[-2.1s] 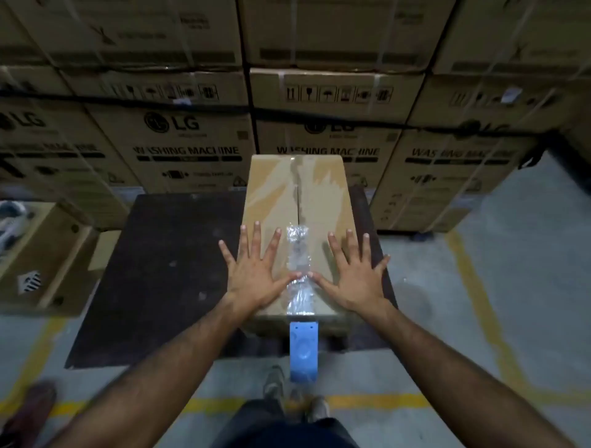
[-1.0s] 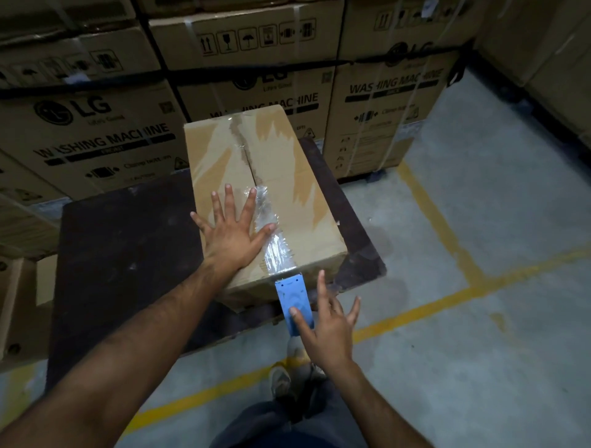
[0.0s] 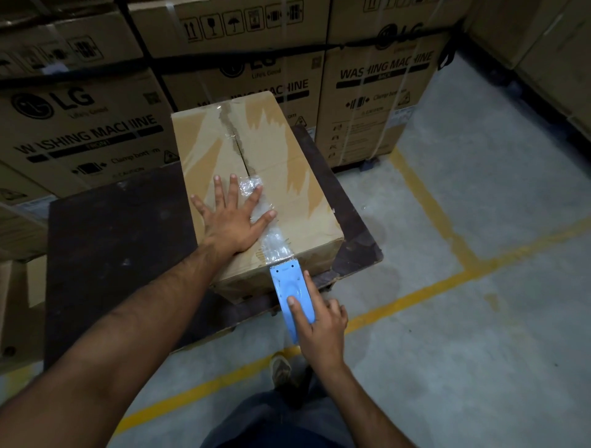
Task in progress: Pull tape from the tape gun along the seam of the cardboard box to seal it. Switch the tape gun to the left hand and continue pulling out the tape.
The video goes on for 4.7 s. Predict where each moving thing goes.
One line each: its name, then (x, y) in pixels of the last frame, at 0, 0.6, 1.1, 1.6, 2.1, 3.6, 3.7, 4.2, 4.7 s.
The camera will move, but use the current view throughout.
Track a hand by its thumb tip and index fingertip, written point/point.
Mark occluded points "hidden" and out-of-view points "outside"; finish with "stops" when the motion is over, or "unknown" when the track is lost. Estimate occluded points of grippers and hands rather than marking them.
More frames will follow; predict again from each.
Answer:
blue tape gun with clear tape roll: (293, 297) (299, 315) (300, 312) (302, 312) (301, 317) (278, 260) (275, 241) (239, 166) (252, 155)
left hand: (273, 210)/(257, 184) (272, 210)/(256, 184) (272, 209)/(256, 184) (272, 210)/(256, 184) (272, 208)/(255, 183) (269, 213)/(256, 183) (261, 211)/(259, 185) (232, 185)/(252, 179) (231, 155)/(245, 157)
right hand: (295, 297)/(308, 272) (304, 313)/(315, 286) (304, 301)/(309, 284) (307, 288)/(304, 289) (306, 305)/(308, 292) (293, 252)/(299, 223) (289, 234)/(294, 205) (249, 138)/(242, 122) (262, 107)/(254, 87)

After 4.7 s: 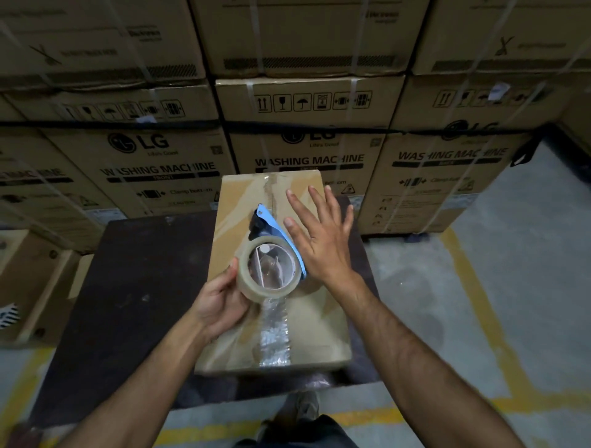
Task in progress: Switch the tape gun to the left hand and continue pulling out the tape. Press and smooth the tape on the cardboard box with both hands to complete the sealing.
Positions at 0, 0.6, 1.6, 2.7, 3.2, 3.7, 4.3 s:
left hand: (245, 265)/(264, 259) (264, 266)/(261, 290) (276, 259)/(262, 282) (248, 228)/(251, 235) (267, 205)/(266, 211) (269, 208)/(267, 210) (263, 205)/(265, 207)
right hand: (291, 216)/(292, 190) (256, 231)/(254, 208) (263, 213)/(267, 209) (263, 198)/(265, 193) (267, 199)/(269, 193) (265, 213)/(266, 206) (264, 207)/(267, 202)

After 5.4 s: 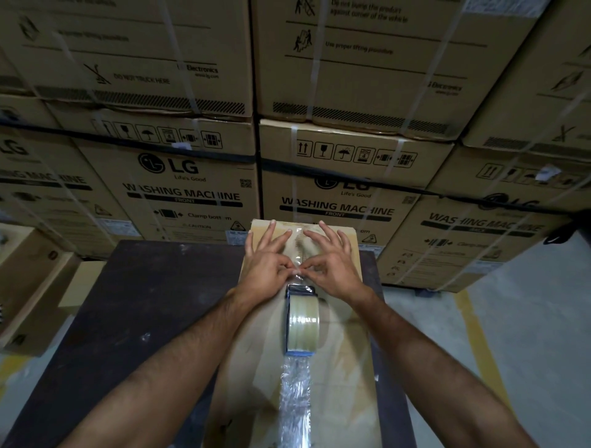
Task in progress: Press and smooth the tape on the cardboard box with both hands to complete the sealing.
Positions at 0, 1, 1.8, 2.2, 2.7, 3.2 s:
blue tape gun with clear tape roll: (301, 321) (298, 310) (412, 321) (380, 358) (384, 380) (384, 380)
left hand: (299, 270)/(296, 271) (271, 344)/(267, 321) (273, 349)/(269, 316) stops
right hand: (296, 272)/(299, 269) (283, 342)/(291, 296) (408, 344)/(408, 317) (374, 384)/(372, 354) (390, 339)/(401, 317) (293, 354)/(311, 314)

